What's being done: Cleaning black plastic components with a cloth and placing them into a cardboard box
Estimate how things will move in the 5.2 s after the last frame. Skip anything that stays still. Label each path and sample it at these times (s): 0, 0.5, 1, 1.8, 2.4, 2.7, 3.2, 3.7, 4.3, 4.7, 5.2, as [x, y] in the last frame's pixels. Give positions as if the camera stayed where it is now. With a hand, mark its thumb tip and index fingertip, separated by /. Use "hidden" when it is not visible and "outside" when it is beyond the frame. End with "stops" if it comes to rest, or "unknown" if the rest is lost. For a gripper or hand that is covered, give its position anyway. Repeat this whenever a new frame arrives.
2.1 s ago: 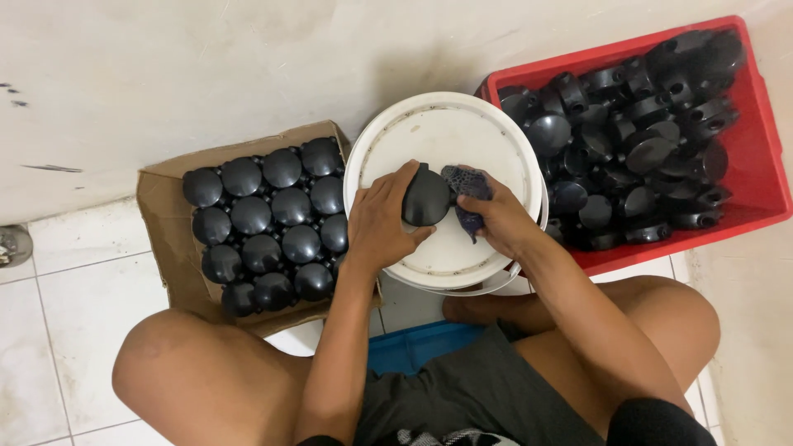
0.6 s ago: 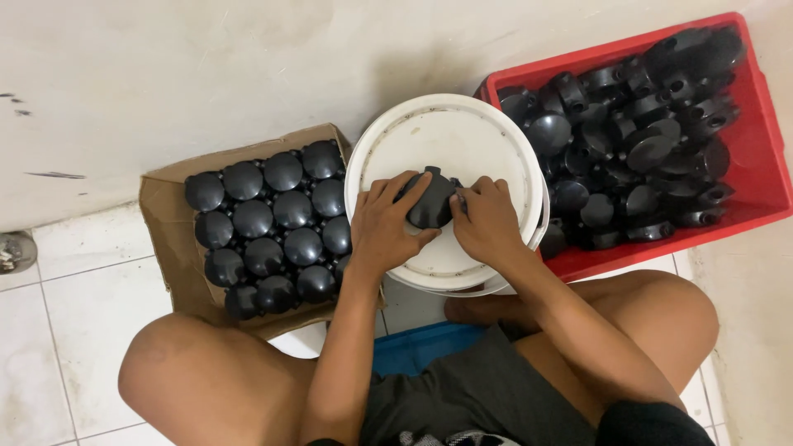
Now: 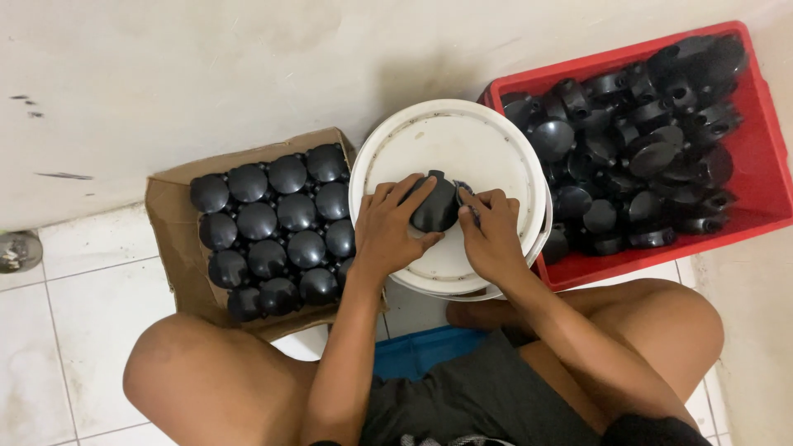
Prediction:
blue patterned cloth: [467, 198] [467, 203] [502, 186] [520, 180] [471, 216] [461, 225] [473, 222] [446, 184] [454, 181] [459, 194] [466, 179]
left hand: [439, 236]/[436, 180] [438, 237]/[433, 181] [405, 222]/[439, 198] [439, 229]/[430, 191] [439, 228]/[433, 187] [436, 230]/[432, 191] [441, 234]/[437, 191] [442, 237]/[430, 175] [440, 237]/[425, 175] [439, 239]/[429, 180] [415, 234]/[439, 202]
right hand: [466, 209]/[462, 193] [460, 201]/[458, 214] [534, 171]/[509, 167] [527, 175]/[538, 171] [469, 215]/[476, 218] [458, 217]/[466, 221] [451, 207]/[462, 216] [454, 205]/[441, 196] [453, 203]/[459, 214] [456, 202]/[469, 221] [476, 184]/[474, 201]

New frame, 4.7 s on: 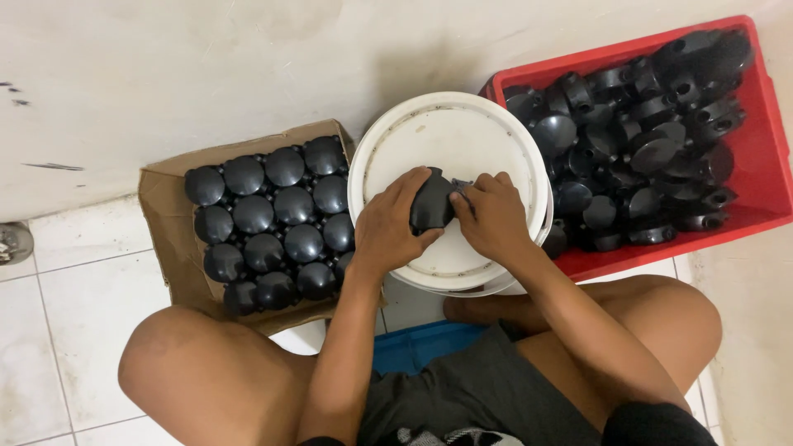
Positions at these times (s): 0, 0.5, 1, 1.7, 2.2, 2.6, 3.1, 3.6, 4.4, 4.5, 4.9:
black round plastic junction box: [431, 202] [424, 193] [424, 193] [428, 198] [424, 196] [432, 191] [456, 193] [448, 199] [464, 199] [460, 199] [447, 197]
blue patterned cloth: [460, 187] [467, 172] [469, 207] [468, 185] [478, 201] [487, 194] [531, 177] [463, 177] [487, 199] [485, 204] [467, 184]
left hand: [440, 232]/[430, 172] [414, 226]/[439, 195] [409, 223]/[439, 197] [439, 226]/[436, 180] [440, 222]/[435, 181] [443, 218]/[434, 170] [463, 210]/[451, 168] [460, 212]/[455, 174] [459, 202]/[454, 169] [447, 197]/[443, 169] [411, 183]/[441, 165]
right hand: [457, 195]/[470, 214] [478, 177]/[475, 194] [455, 187]/[454, 194] [468, 212]/[459, 194] [470, 231]/[457, 203] [504, 193]/[487, 176] [556, 165]/[544, 156] [489, 197]/[474, 169] [493, 216]/[476, 188] [491, 221]/[471, 194] [485, 217]/[475, 184]

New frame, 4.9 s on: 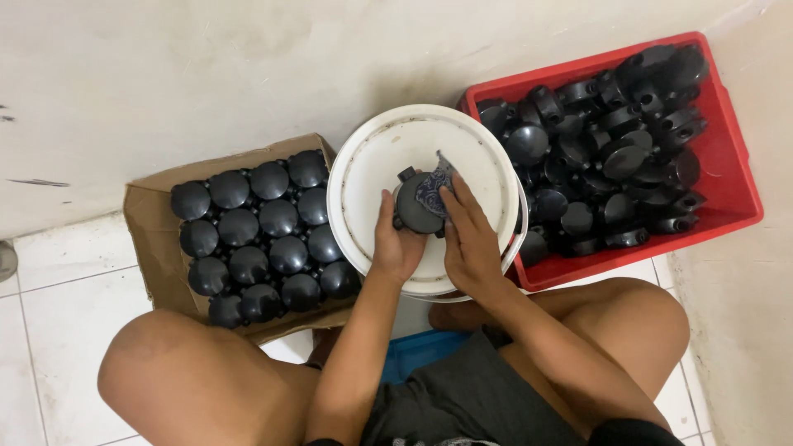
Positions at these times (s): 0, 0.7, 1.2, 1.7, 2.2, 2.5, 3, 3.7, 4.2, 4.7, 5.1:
black round plastic junction box: [420, 203] [411, 198] [406, 197] [409, 208] [410, 196] [408, 195] [398, 205] [355, 198] [243, 231] [197, 310] [198, 323]
blue patterned cloth: [435, 188] [430, 185] [427, 192] [420, 198] [458, 192] [466, 191] stops
left hand: [384, 190]/[414, 173] [386, 188]/[397, 166] [378, 190]/[387, 171] [383, 194]/[400, 181] [376, 183]/[394, 169] [373, 183]/[388, 164] [364, 200]/[377, 176] [319, 206]/[322, 173] [226, 237]/[211, 229] [187, 320]/[175, 328] [183, 332]/[187, 335]
right hand: [453, 219]/[442, 188] [412, 243]/[417, 196] [411, 250]/[415, 206] [403, 260]/[401, 222] [461, 221]/[455, 181] [414, 239]/[408, 194] [405, 217]/[403, 169] [355, 224]/[362, 180] [252, 241]/[248, 220] [219, 297]/[212, 290] [237, 307]/[228, 299]

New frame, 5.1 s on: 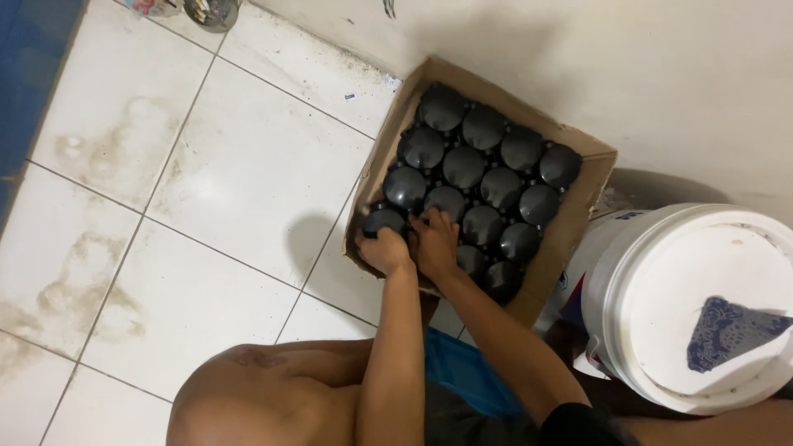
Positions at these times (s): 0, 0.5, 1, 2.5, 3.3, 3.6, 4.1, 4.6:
left hand: [381, 230]/[368, 228] [374, 226]/[363, 231] [377, 227]/[365, 227] [449, 230]/[436, 212] [483, 240]/[467, 219] [508, 230]/[492, 207] [763, 282]/[766, 242] outside
right hand: [414, 234]/[409, 220] [408, 224]/[407, 220] [415, 228]/[416, 222] [427, 331]/[434, 326] [447, 331]/[452, 331] [458, 324]/[463, 328] [605, 312]/[598, 304] outside

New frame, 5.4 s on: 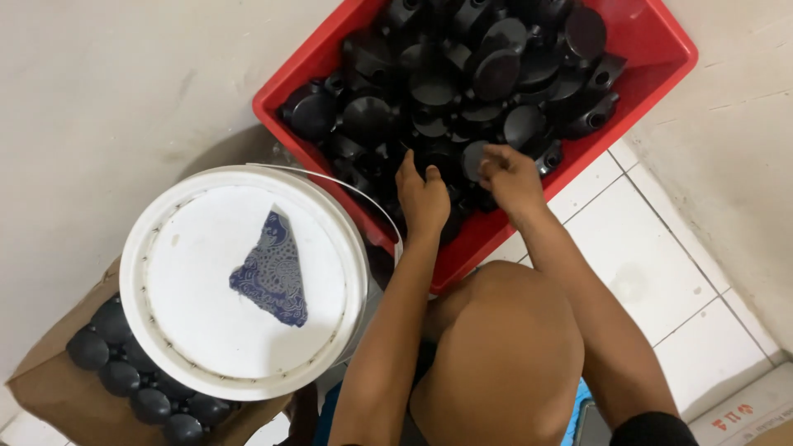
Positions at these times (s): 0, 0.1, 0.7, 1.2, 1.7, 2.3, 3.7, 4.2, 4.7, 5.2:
blue patterned cloth: [273, 273] [273, 273] [273, 273] [273, 273] [273, 273] [273, 273] [196, 258] [180, 323] [193, 337] [202, 330]
black round plastic junction box: [436, 162] [436, 162] [444, 164] [441, 137] [211, 258] [187, 326] [176, 346] [158, 362] [165, 350] [169, 347]
left hand: [429, 169]/[407, 151] [429, 167]/[409, 148] [431, 170]/[421, 146] [414, 145]/[402, 118] [188, 267]/[155, 242] [160, 333]/[150, 314] [234, 361]/[130, 322] [206, 370]/[109, 328] [205, 358]/[101, 328] [214, 355]/[101, 327]
right hand: [482, 163]/[484, 147] [468, 168]/[470, 157] [461, 166]/[468, 154] [479, 137]/[479, 120] [258, 232]/[253, 220] [219, 312]/[223, 299] [203, 281]/[173, 260] [197, 367]/[166, 324] [211, 401]/[190, 346] [223, 403]/[198, 347]

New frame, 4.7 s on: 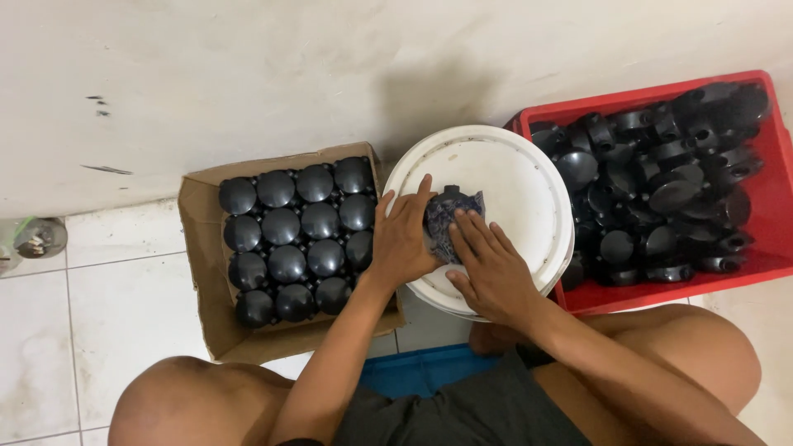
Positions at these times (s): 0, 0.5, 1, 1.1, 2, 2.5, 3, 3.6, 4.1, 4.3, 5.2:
blue patterned cloth: [452, 223] [454, 223] [454, 212] [454, 222] [448, 195] [463, 207] [462, 222] [450, 201] [463, 202] [461, 197] [473, 228]
left hand: [451, 242]/[428, 175] [454, 245]/[429, 175] [453, 242]/[426, 178] [451, 242]/[428, 177] [451, 242]/[430, 175] [454, 249]/[429, 175] [452, 243]/[428, 175] [452, 240]/[430, 174] [454, 255]/[434, 176] [455, 255]/[433, 176] [460, 251]/[440, 186]
right hand: [444, 273]/[451, 227] [442, 281]/[446, 233] [425, 279]/[426, 229] [437, 281]/[440, 237] [436, 232]/[442, 190] [456, 238]/[461, 204] [452, 266]/[452, 229] [446, 223]/[452, 190] [466, 211]/[469, 190] [467, 201]/[467, 197] [472, 237]/[474, 248]

